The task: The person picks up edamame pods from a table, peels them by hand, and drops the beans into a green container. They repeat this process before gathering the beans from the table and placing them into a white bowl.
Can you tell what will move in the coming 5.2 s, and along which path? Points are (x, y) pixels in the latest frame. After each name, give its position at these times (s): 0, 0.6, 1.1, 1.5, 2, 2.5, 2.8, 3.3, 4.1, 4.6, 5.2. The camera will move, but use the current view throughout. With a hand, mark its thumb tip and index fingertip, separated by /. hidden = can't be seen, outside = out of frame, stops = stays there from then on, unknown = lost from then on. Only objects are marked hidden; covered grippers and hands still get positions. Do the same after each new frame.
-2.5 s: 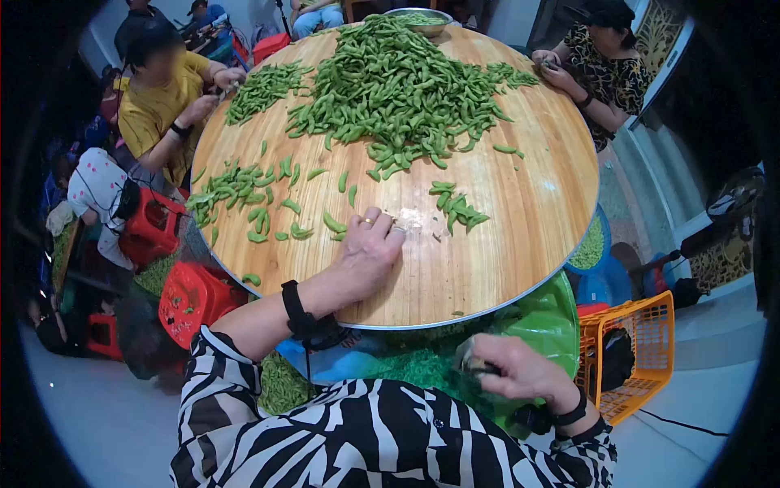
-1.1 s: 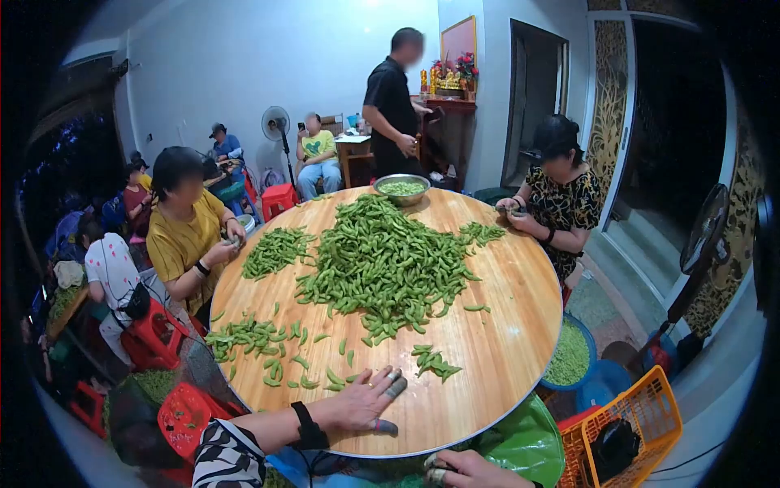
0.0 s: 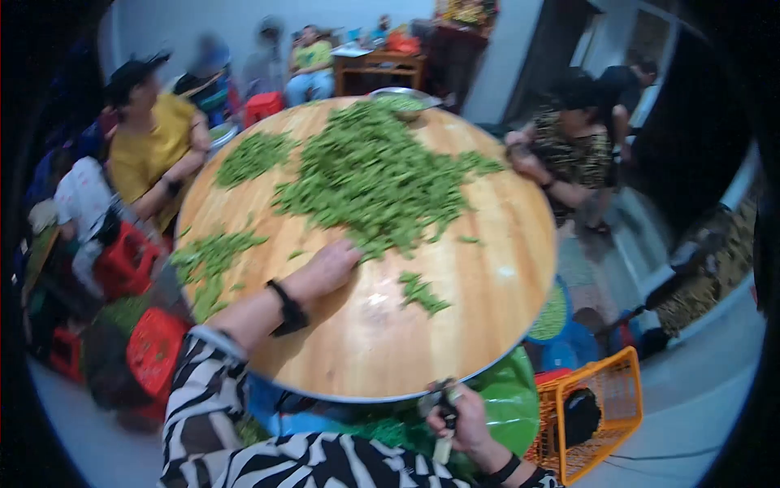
small knife with pale handle: (446, 427) (427, 408) (461, 377) (457, 381) (455, 384) stops
left hand: (346, 268)/(355, 264) (342, 289)/(347, 285) (332, 282)/(336, 272) (403, 285)/(409, 276) (405, 288)/(404, 283) (399, 280)/(398, 273) stops
right hand: (450, 387)/(430, 388) (425, 387)/(405, 381) (464, 338)/(450, 336) (453, 339)/(445, 341) (450, 342)/(442, 342) (449, 340)/(441, 342) (449, 340)/(442, 344) (449, 341)/(440, 341) (448, 342)/(440, 339) (449, 343)/(442, 343) (447, 342)/(438, 337)

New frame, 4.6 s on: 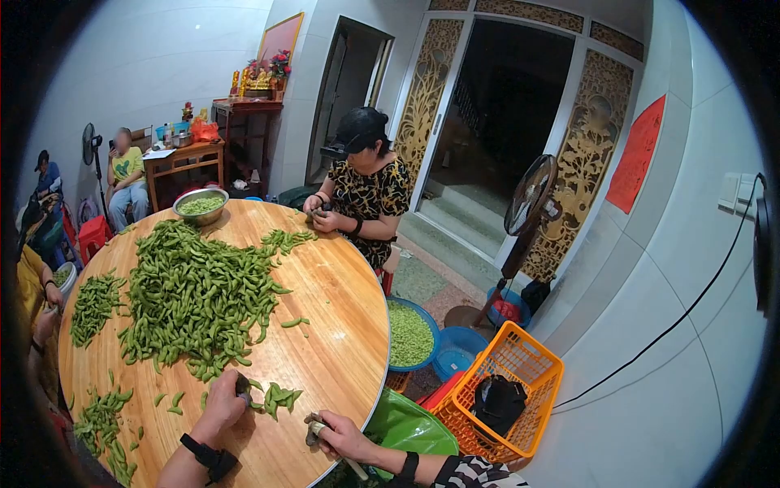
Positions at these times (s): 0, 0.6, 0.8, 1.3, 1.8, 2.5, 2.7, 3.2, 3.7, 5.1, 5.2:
small knife with pale handle: (345, 457) (342, 457) (343, 456) (343, 457) (343, 456) (344, 456) (343, 457) (343, 455) (343, 455) (340, 471) (336, 472)
green edamame pod: hidden hidden hidden hidden hidden hidden hidden hidden (249, 389) (294, 444) (293, 442)
left hand: (243, 393)/(240, 387) (243, 393)/(240, 386) (244, 395)/(241, 388) (244, 394)/(241, 386) (245, 395)/(241, 386) (245, 395)/(241, 387) (245, 394)/(241, 386) (245, 395)/(241, 387) (245, 394)/(240, 387) (295, 447)/(287, 438) (295, 447)/(285, 438)
right hand: (314, 426)/(310, 428) (314, 425)/(305, 423) (315, 425)/(307, 424) (315, 426)/(307, 425) (316, 427)/(308, 425) (316, 428)/(308, 425) (315, 427)/(308, 427) (314, 424)/(310, 428) (317, 425)/(307, 425) (311, 444)/(292, 431) (308, 447)/(288, 434)

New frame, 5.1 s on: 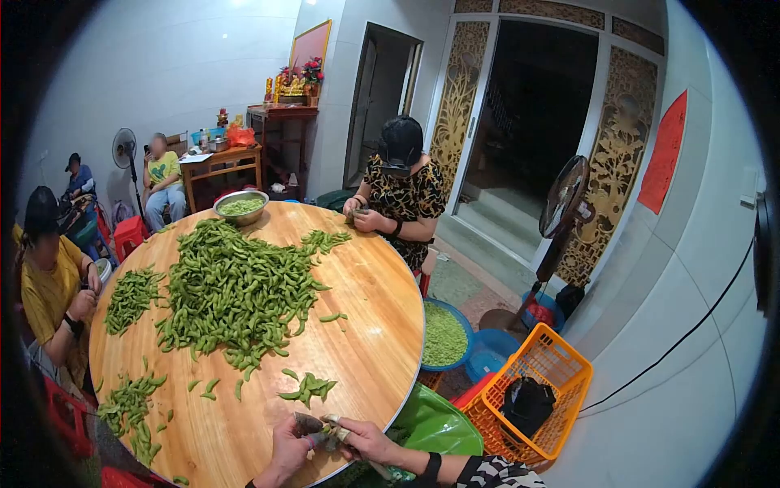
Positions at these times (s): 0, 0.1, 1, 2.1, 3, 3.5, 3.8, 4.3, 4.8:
small knife with pale handle: (366, 459) (362, 459) (355, 462) (365, 469) (354, 458) (341, 453) (341, 457) (356, 473) (381, 477)
green edamame pod: (324, 431) (323, 429) (321, 435) (329, 442) (327, 447) (324, 456) (328, 464) hidden hidden
left hand: (324, 434)/(317, 425) (324, 434)/(316, 425) (318, 439)/(308, 431) (325, 447)/(322, 438) (317, 444)/(321, 452) (320, 455)/(326, 460) (326, 468)/(326, 469) (218, 446)/(210, 442) (291, 401)/(290, 394)
right hand: (341, 431)/(323, 419) (337, 434)/(319, 421) (335, 440)/(317, 430) (341, 440)/(323, 437) (331, 451)/(330, 445) (334, 460)/(331, 451) (339, 465)/(334, 456) (357, 482)/(350, 472) (362, 444)/(352, 451)

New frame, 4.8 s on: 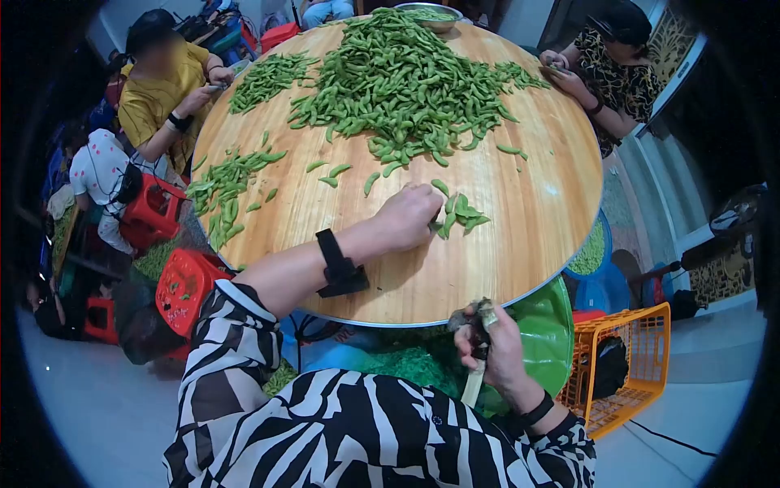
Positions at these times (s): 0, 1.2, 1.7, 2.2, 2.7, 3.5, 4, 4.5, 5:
small knife with pale handle: (478, 360) (469, 345) (476, 354) (474, 352) (472, 307) (453, 336) (450, 334) (476, 360) (474, 342)
green edamame pod: (436, 223) (456, 275) (457, 282) (456, 280) (443, 305) (436, 322) (340, 257) stops
green edamame pod: (370, 183) (370, 183) (370, 183) (370, 183) (370, 183) (370, 183) (370, 183) (370, 183) (420, 220)
left hand: (429, 219)/(432, 210) (449, 285)/(447, 266) (443, 289)/(449, 274) (445, 288)/(447, 287) (439, 311)/(444, 311) (423, 317)/(429, 307) (325, 196)/(328, 188) (341, 179)/(341, 170) (420, 223)/(417, 224)
right hand: (486, 310)/(468, 311) (469, 296)/(454, 267) (479, 290)/(455, 272) (470, 304)/(453, 288) (457, 305)/(459, 296) (440, 328)/(447, 334) (438, 342)/(442, 338) (483, 306)/(460, 310) (482, 290)/(460, 269)

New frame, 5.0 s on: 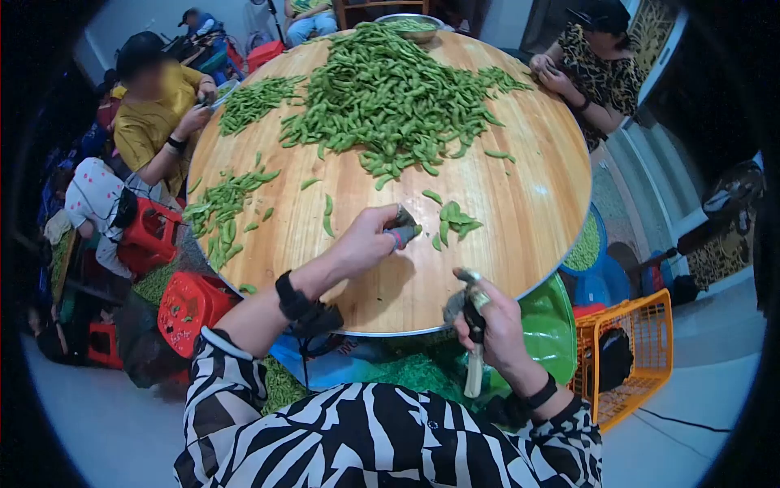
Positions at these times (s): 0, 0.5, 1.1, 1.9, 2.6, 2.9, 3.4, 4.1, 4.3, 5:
small knife with pale handle: (475, 344) (466, 347) (475, 355) (471, 355) (474, 309) (474, 342) (474, 316) (457, 336) (460, 332) (476, 354)
green edamame pod: (414, 229) (451, 281) (446, 293) (443, 284) (437, 300) (439, 315) (437, 311) hidden hidden hidden
green edamame pod: (433, 195) (433, 195) (433, 195) (433, 195) (433, 195) (433, 195) (433, 195) (433, 195) (433, 195) (430, 230)
left hand: (414, 233)/(411, 233) (443, 281)/(448, 275) (432, 287)/(445, 290) (434, 285)/(438, 294) (427, 308)/(433, 295) (432, 310)/(437, 294) (423, 314)/(423, 300) (361, 295)/(374, 283) (356, 234)/(368, 224) (427, 241)/(425, 229)
right hand: (480, 293)/(456, 274) (467, 299)/(447, 273) (467, 303)/(445, 283) (461, 298)/(439, 287) (464, 310)/(467, 297) (449, 319)/(450, 309) (461, 324)/(465, 311) (451, 345)/(442, 332) (449, 345)/(443, 335) (478, 313)/(456, 295)

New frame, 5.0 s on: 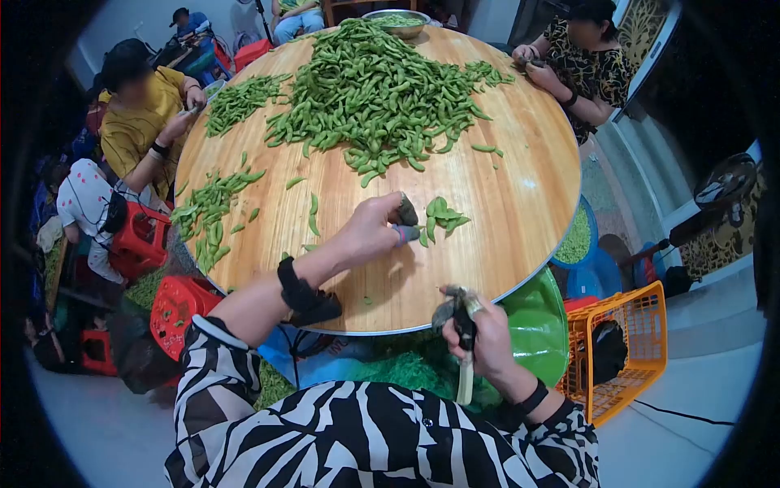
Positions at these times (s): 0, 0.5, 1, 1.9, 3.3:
small knife with pale handle: (466, 351) (453, 346) (457, 342) (463, 332) (470, 306)
green edamame pod: (416, 227) (436, 283) (437, 281) hidden hidden
left hand: (413, 238)/(411, 225) (427, 289)/(429, 277) (431, 287)/(424, 269) (414, 321)/(417, 297) (422, 237)/(420, 223)
right hand: (467, 310)/(444, 292) (453, 293)/(434, 276) (453, 297)/(433, 277) (453, 336)/(451, 314) (470, 280)/(455, 263)

